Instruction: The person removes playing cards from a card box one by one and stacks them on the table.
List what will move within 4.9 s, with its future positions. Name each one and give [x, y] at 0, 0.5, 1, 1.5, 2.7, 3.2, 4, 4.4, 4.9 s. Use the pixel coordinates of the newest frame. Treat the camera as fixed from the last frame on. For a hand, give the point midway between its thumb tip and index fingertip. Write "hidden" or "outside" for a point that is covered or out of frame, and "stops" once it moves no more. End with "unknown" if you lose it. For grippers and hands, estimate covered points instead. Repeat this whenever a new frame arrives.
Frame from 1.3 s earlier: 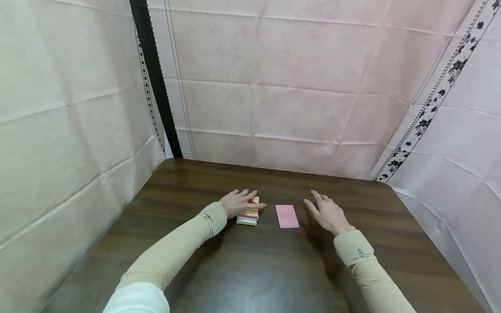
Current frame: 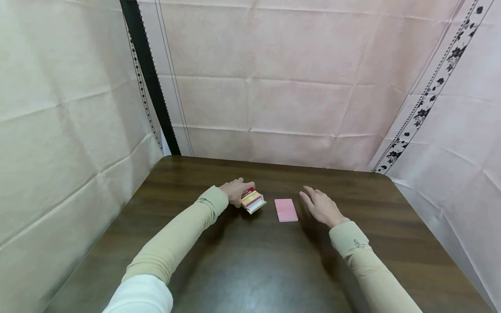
pink-backed playing card: hidden hidden hidden hidden [263, 203] [289, 198] [285, 200] [286, 201] [291, 199]
right hand: [300, 190] [272, 193] [258, 205] [256, 211] [261, 210] [287, 206] [283, 206] [284, 206] [278, 199]

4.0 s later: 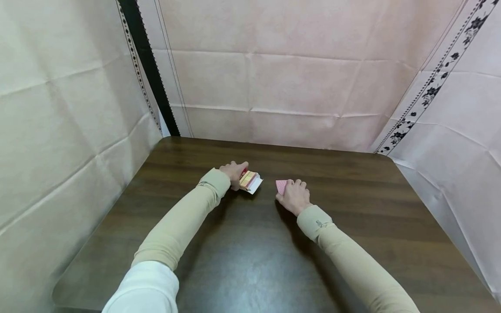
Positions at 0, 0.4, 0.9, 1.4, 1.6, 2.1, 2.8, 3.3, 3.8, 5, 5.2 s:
pink-backed playing card: hidden hidden hidden hidden hidden [262, 186] [262, 192] [277, 183] [290, 186] [285, 187] [284, 187]
left hand: [238, 179] [238, 179] [242, 178] [247, 180] [248, 182] [245, 182] [243, 185] [240, 182] [238, 182] stops
right hand: [282, 190] [284, 189] [278, 182] [258, 187] [257, 194] [258, 192] [259, 194] [277, 189] [289, 189] [284, 191] [284, 191]

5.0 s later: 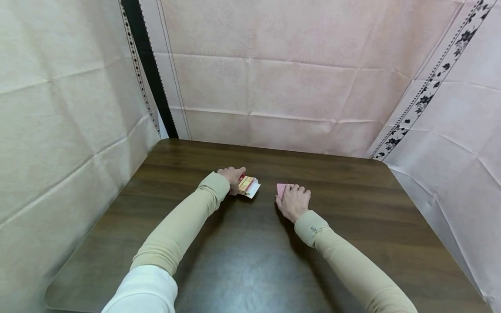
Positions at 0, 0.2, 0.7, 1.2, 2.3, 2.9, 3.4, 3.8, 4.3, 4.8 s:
pink-backed playing card: hidden hidden hidden hidden hidden [260, 190] [261, 193] [272, 187] [285, 189] [282, 190]
left hand: [236, 185] [234, 185] [231, 184] [234, 181] [247, 184] [245, 183] [247, 184] [240, 180] [233, 181] [233, 182]
right hand: [282, 194] [281, 194] [283, 193] [283, 193] [257, 197] [258, 196] [260, 195] [275, 193] [284, 192] [281, 193]

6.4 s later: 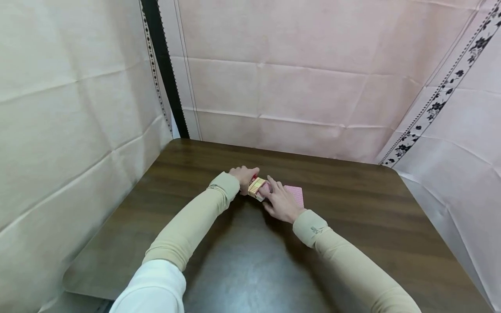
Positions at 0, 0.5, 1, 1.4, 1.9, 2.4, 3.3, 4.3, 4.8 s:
pink-backed playing card: [265, 190] [268, 194] [290, 184] [295, 191] [291, 193] [287, 192] [287, 192] hidden hidden
pink-backed playing card: hidden hidden hidden hidden hidden hidden [263, 188] [291, 186] [292, 194]
right hand: [259, 197] [264, 196] [287, 190] [292, 194] [288, 195] [283, 191] [259, 196] [289, 194] [289, 199]

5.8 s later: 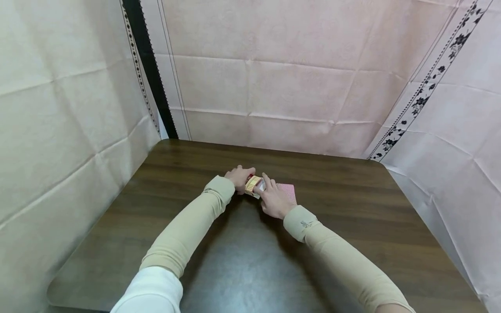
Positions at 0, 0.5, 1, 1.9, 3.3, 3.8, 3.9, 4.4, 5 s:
pink-backed playing card: hidden [263, 187] [266, 186] [281, 189] [284, 194] [284, 194] [284, 194] [284, 194] hidden
pink-backed playing card: hidden hidden hidden hidden hidden [258, 190] [257, 190] [285, 188] [281, 190]
right hand: [257, 195] [258, 194] [266, 192] [281, 192] [259, 195] [255, 196] [257, 194] [285, 191] [280, 193]

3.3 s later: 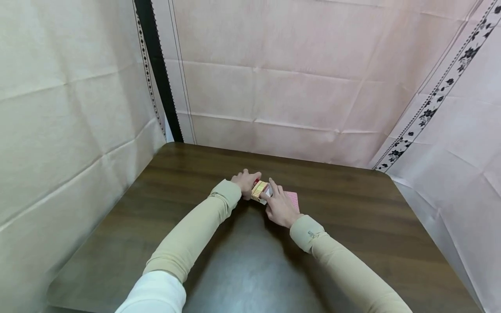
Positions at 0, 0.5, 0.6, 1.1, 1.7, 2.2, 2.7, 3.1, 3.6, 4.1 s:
red and yellow card box: [259, 190] [255, 190] [253, 189] [252, 189] [254, 188] [257, 189] [260, 190] [258, 188] [254, 190] [245, 188]
pink-backed playing card: hidden [262, 196] [261, 196] [289, 195] [285, 197] [289, 198] [293, 199] [293, 199] [293, 199] hidden
pink-backed playing card: hidden hidden hidden hidden hidden hidden hidden [266, 191] [264, 197] [279, 189]
left hand: [251, 189] [247, 190] [245, 189] [242, 188] [245, 187] [249, 188] [251, 189] [250, 188] [246, 189] [237, 186]
right hand: [263, 201] [258, 202] [260, 200] [288, 198] [284, 199] [266, 193] [263, 202] [263, 198] [259, 202] [278, 191]

